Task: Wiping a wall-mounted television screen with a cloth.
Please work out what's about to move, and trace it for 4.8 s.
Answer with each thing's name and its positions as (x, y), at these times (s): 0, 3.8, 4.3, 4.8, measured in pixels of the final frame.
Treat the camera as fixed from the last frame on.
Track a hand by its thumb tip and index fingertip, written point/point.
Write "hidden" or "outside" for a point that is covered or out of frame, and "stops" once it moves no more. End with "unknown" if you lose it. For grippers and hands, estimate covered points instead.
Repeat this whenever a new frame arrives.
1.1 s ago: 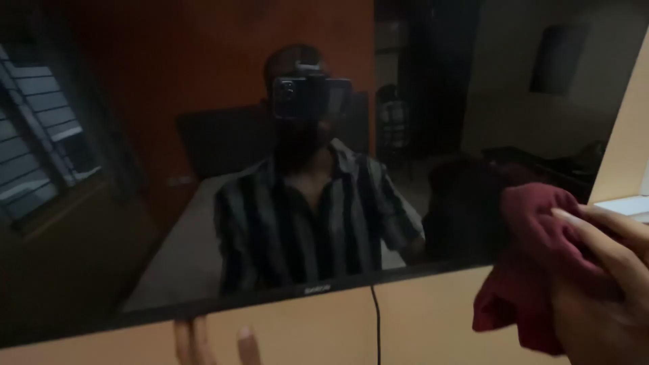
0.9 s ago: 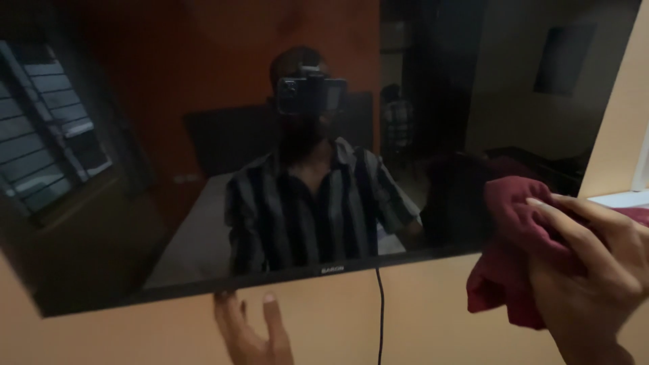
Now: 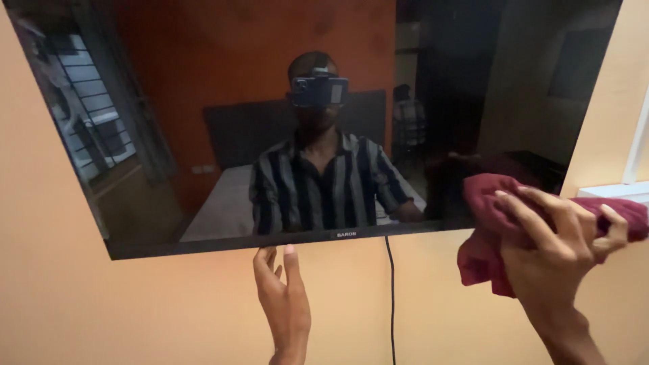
maroon cloth: (512, 228) hidden hidden (497, 32)
left hand: (289, 248)/(274, 245) (397, 173)/(389, 90) (434, 55)/outside (433, 4)/outside

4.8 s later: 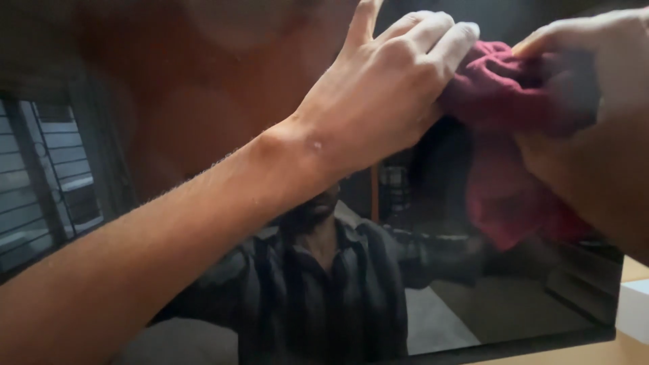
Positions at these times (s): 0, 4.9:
maroon cloth: (522, 137) (610, 135)
left hand: (439, 102)/(463, 26) (485, 103)/(491, 0)
right hand: (501, 102)/(519, 51) outside/(634, 56)

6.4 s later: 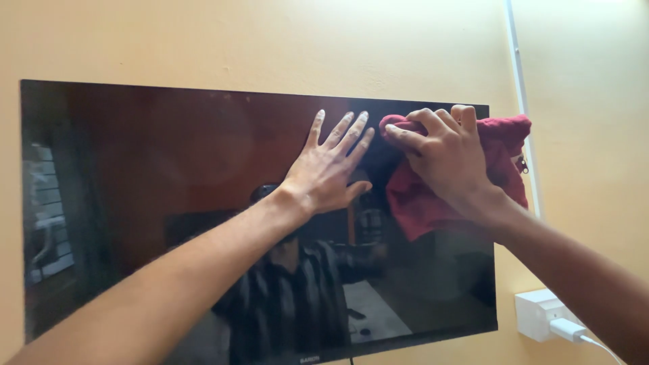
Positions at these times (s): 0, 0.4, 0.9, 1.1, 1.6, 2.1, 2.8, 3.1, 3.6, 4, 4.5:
maroon cloth: (451, 174) (457, 178) (480, 175) (478, 176) (458, 183) (437, 174) (434, 171) (435, 176) (436, 172) (452, 165) (451, 164)
left hand: (369, 186)/(371, 127) (368, 190)/(371, 131) (367, 191)/(368, 135) (369, 183)/(367, 134) (375, 183)/(368, 133) (360, 158)/(350, 111) (339, 162)/(317, 111) (342, 166)/(319, 118) (341, 159)/(319, 113) (328, 154)/(313, 114) (327, 155)/(319, 114)
right hand: (406, 144)/(385, 131) (409, 143)/(391, 134) (426, 135)/(412, 131) (428, 137)/(415, 132) (428, 136)/(415, 124) (379, 132)/(372, 124) (387, 118)/(373, 117) (388, 126)/(373, 121) (378, 126)/(371, 124) (395, 118)/(392, 116) (405, 120)/(393, 116)

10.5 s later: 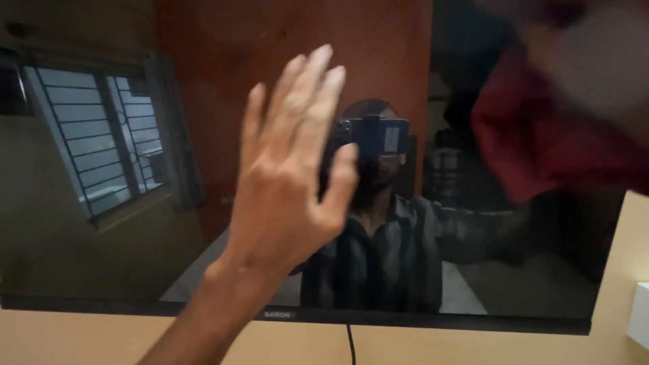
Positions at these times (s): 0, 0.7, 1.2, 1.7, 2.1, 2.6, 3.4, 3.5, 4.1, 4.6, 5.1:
maroon cloth: (553, 117) (541, 142) (555, 152) (567, 152) (548, 167) (565, 219) (571, 253) (592, 238) (559, 216) (574, 76) (578, 22)
left hand: (353, 155)/(342, 78) (330, 157)/(301, 89) (333, 187)/(298, 117) outside/(350, 352) (310, 324)/(309, 301) (319, 296)/(308, 274) (328, 291)/(312, 270) (331, 276)/(315, 253) (327, 267)/(309, 232) (332, 253)/(312, 220) (329, 247)/(311, 215)
right hand: (627, 34)/(590, 32) (495, 80)/(486, 76) (521, 90)/(497, 51) (523, 60)/(502, 41) (507, 91)/(473, 78) (441, 180)/(413, 165) (483, 173)/(464, 159) (488, 156)/(476, 147) (478, 129)/(473, 123) outside outside

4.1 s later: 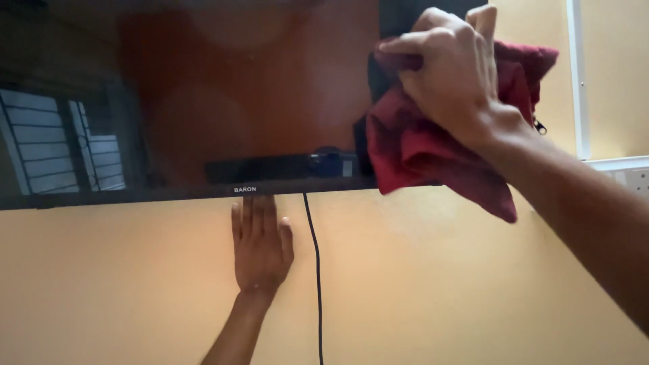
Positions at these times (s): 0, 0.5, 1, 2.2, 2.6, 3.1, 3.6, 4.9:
maroon cloth: (456, 122) (450, 17) outside (438, 13) (432, 18) (423, 44) (413, 67) (424, 81)
left hand: (285, 222)/(267, 192) (290, 212)/(269, 183) (288, 211)/(269, 183) (289, 205)/(273, 177) (291, 203)/(278, 179) (294, 201)/(273, 171) (304, 220)/(293, 167) (312, 212)/(297, 166)
right hand: (387, 58)/(383, 55) outside outside outside outside outside outside/(341, 13) (372, 18)/(351, 18)

